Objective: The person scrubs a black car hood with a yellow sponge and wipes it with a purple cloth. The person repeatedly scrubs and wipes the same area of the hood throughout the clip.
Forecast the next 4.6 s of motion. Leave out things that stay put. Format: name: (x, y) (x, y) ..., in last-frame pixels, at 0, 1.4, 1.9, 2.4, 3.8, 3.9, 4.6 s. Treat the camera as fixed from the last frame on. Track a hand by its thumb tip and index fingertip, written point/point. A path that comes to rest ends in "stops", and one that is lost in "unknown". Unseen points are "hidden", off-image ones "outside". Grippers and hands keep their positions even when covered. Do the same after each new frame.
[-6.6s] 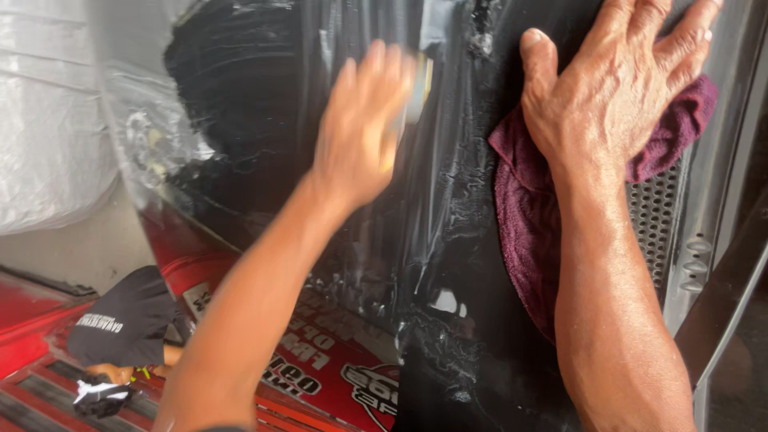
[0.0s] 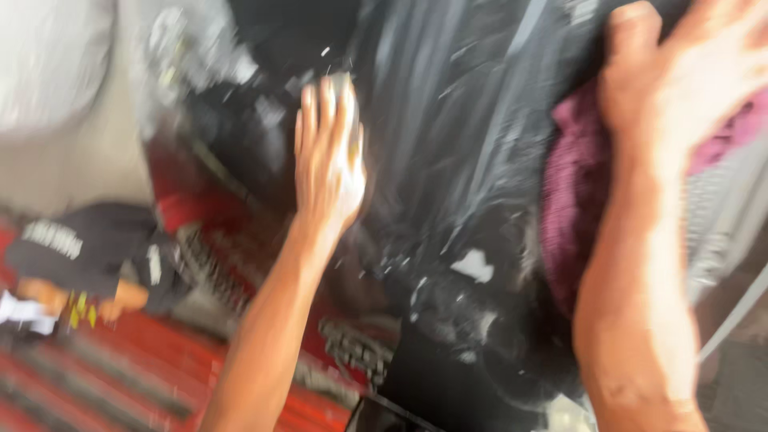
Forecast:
yellow sponge with gray sandpaper: (341, 102) (515, 15) (517, 33) (310, 255) (320, 286) (319, 285) (319, 270)
purple cloth: hidden (582, 163) (591, 154) (600, 144) hidden hidden (593, 220)
left hand: (362, 146)/(352, 102) (511, 47)/(528, 5) (510, 60)/(535, 12) (333, 263)/(320, 232) (334, 297)/(317, 267) (334, 296)/(316, 266) (334, 280)/(319, 252)

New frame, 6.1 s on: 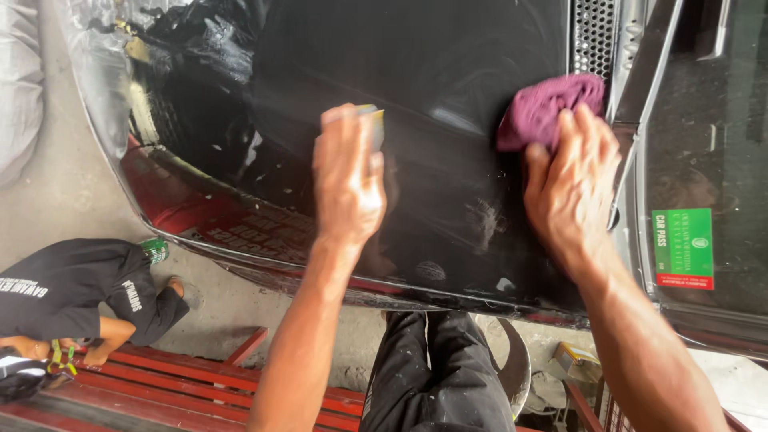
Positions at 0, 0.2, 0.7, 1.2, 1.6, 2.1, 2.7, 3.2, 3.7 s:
yellow sponge with gray sandpaper: (366, 132) (419, 164) (438, 131) (438, 116) (431, 38) outside (461, 58) (478, 19) outside
purple cloth: (550, 110) (560, 86) (554, 86) (554, 88) (549, 91) stops
left hand: (377, 155)/(367, 122) (422, 192)/(426, 139) (437, 162)/(441, 110) (445, 136)/(438, 80) (439, 87)/(432, 32) (470, 13)/outside (451, 84)/(472, 16) (467, 59)/outside (467, 5)/outside
right hand: (537, 150)/(568, 119) (563, 107)/(587, 81) (559, 115)/(581, 90) (561, 130)/(578, 103) (552, 125)/(575, 95) (544, 123)/(571, 98) stops

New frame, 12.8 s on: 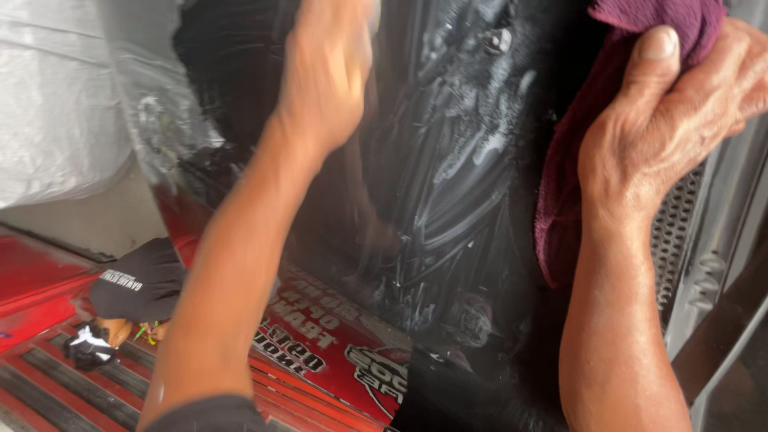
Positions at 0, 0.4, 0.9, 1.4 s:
yellow sponge with gray sandpaper: (366, 18) (405, 19) (451, 31) (450, 81)
purple cloth: (618, 60) (611, 80) (596, 107) (587, 107)
left hand: (368, 39)/outside (405, 57)/(429, 6) (431, 69)/(450, 25) (433, 110)/(470, 56)
right hand: (647, 62)/(676, 40) (651, 60)/(691, 33) (655, 44)/outside (649, 44)/outside

